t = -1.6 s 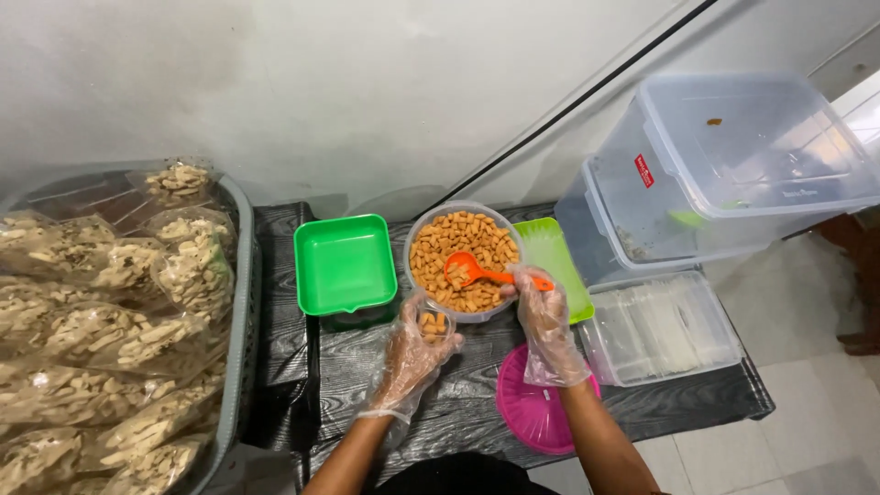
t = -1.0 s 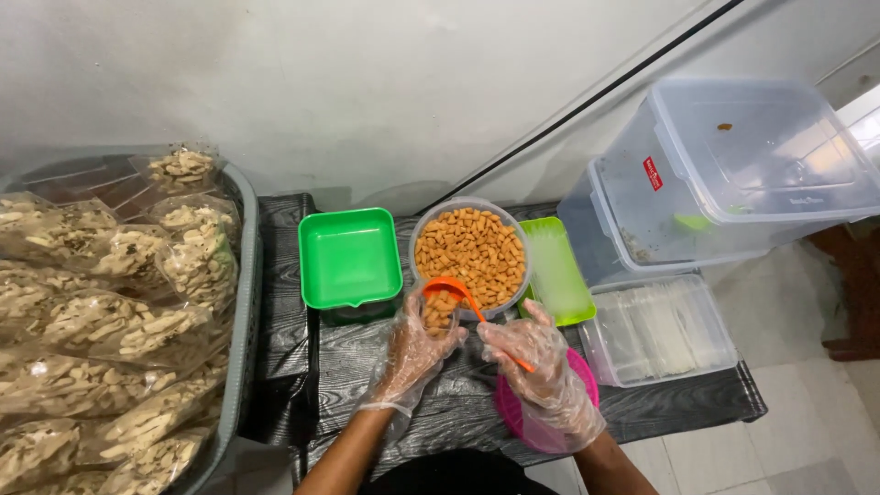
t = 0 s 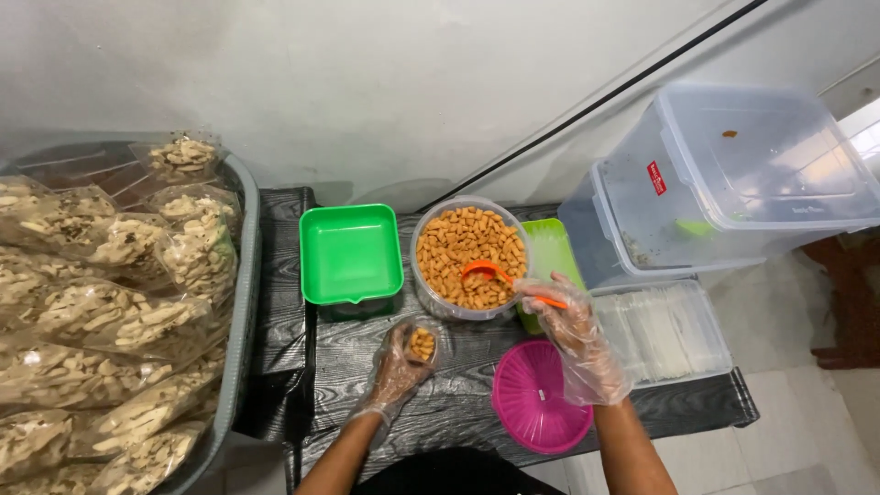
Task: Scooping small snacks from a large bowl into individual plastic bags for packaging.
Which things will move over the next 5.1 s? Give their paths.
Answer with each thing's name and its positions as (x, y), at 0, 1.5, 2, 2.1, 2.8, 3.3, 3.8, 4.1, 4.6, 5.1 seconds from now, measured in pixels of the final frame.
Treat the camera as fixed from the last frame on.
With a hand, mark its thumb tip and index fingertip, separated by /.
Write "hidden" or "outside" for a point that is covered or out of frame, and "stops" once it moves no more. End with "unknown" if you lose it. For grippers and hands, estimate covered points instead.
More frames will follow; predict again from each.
orange plastic ladle: (509, 281) (478, 291) (527, 241) (526, 257) (508, 268) stops
small clear bag of orange snacks: (421, 345) (415, 355) (415, 352) (416, 348) (429, 336) (437, 351) (435, 350) (431, 351) (433, 348) (440, 342)
left hand: (437, 366)/(410, 323) (438, 375)/(408, 333) (439, 373)/(411, 332) (441, 370)/(408, 325) (453, 357)/(411, 324) (458, 384)/(420, 321) (436, 372)/(425, 339) (429, 368)/(423, 342) (402, 359)/(402, 361) (401, 354)/(407, 346)
right hand: (528, 301)/(520, 289) (493, 324)/(485, 303) (529, 271)/(540, 256) (529, 290)/(545, 274) (517, 313)/(515, 317) (463, 359)/(454, 360) (450, 365)/(450, 363) (442, 376)/(447, 362) (466, 355)/(462, 348) (476, 347)/(480, 353)

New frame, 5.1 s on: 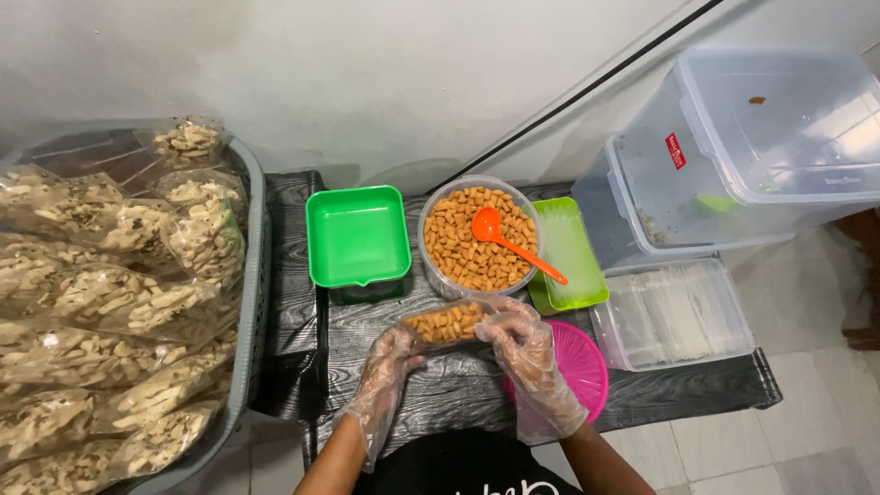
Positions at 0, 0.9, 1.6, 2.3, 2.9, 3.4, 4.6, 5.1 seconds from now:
left hand: (410, 336)/(416, 329) (410, 333)/(416, 327) (402, 335)/(407, 334) (399, 332)/(404, 331) (403, 338)/(400, 323) (442, 367)/(420, 310) (440, 328)/(431, 298) (460, 355)/(420, 287)
right hand: (482, 329)/(485, 335) (502, 332)/(494, 339) (508, 325)/(507, 334) (518, 323)/(512, 326) (457, 347)/(455, 339) (453, 353)/(455, 323) (462, 322)/(461, 318) (450, 336)/(450, 314)

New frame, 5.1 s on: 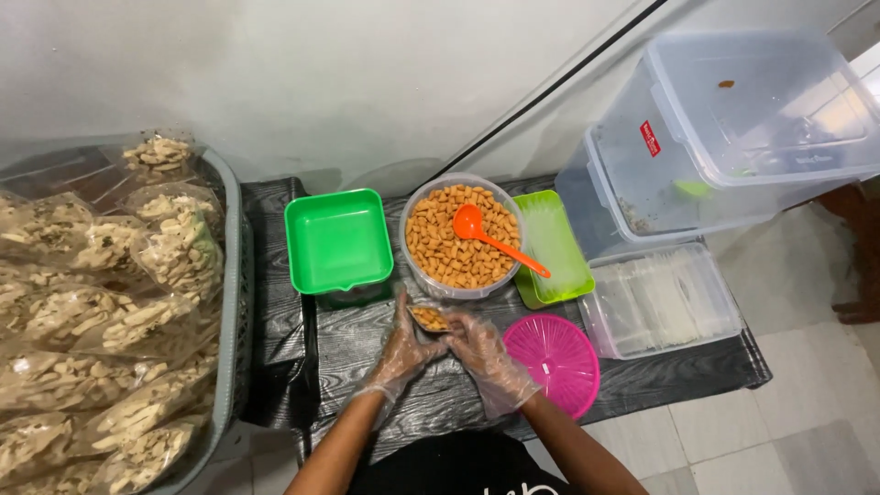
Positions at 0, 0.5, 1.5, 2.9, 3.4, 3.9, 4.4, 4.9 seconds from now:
small clear bag of orange snacks: (429, 319) (414, 327) (411, 336) (426, 330) (441, 334) (440, 332) (433, 333) (421, 331)
left hand: (449, 351)/(405, 286) (406, 324)/(387, 303) (375, 332)/(370, 327) (446, 360)/(413, 313) (451, 369)/(422, 316) (451, 373)/(429, 303) (440, 362)/(412, 306) (423, 347)/(397, 312)
right hand: (438, 333)/(437, 311) (437, 334)/(435, 322) (444, 332)/(445, 329) (433, 327)/(430, 317) (447, 320)/(441, 307) (453, 358)/(451, 313) (442, 348)/(429, 320) (440, 338)/(432, 321)

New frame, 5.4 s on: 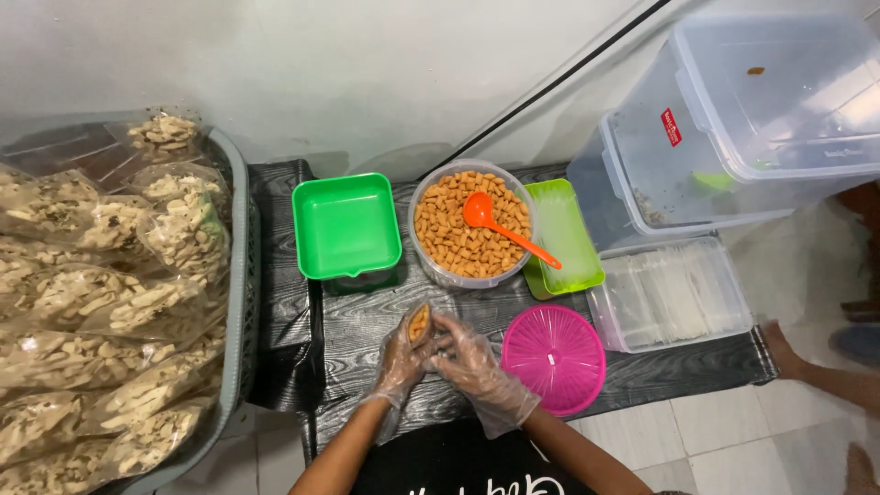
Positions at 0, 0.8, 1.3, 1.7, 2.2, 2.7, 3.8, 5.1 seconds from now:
small clear bag of orange snacks: (418, 325) (429, 326) (427, 327) (431, 332) (446, 325) (446, 323) (436, 337) (427, 333)
left hand: (438, 344)/(429, 315) (418, 347)/(412, 300) (432, 347)/(423, 316) (421, 354)/(408, 326) (407, 344)/(402, 323) (396, 334)/(395, 320) (402, 350)/(399, 342) (401, 353)/(390, 328)
right hand: (426, 357)/(430, 315) (450, 337)/(449, 308) (454, 333)/(446, 327) (461, 319)/(456, 317) (501, 313)/(500, 312) (507, 313)/(508, 309) (477, 332)/(476, 338) (461, 334)/(455, 334)

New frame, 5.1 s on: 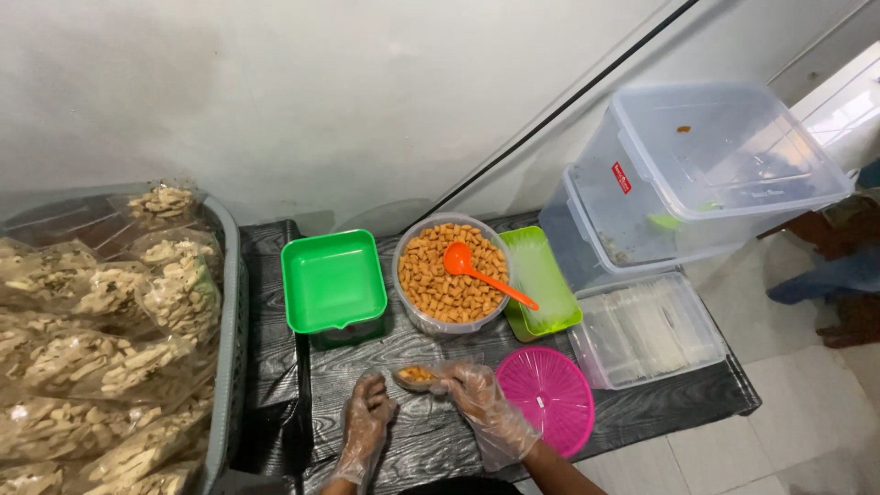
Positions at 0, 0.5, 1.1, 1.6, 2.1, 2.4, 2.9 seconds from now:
small clear bag of orange snacks: (417, 377) (415, 374) (402, 400) (370, 436) (352, 429) (342, 428) (355, 432)
left hand: (392, 401)/(380, 376) (411, 395)/(395, 351) (402, 403)/(403, 379) (372, 408)/(376, 393) (338, 389)/(354, 366) (327, 382)/(345, 367) (339, 386)/(355, 382)
right hand: (451, 377)/(444, 376) (434, 386)/(432, 363) (428, 383)/(429, 390) (391, 401)/(395, 407) (378, 374)/(381, 380) (369, 370)/(370, 373) (381, 378)/(384, 386)

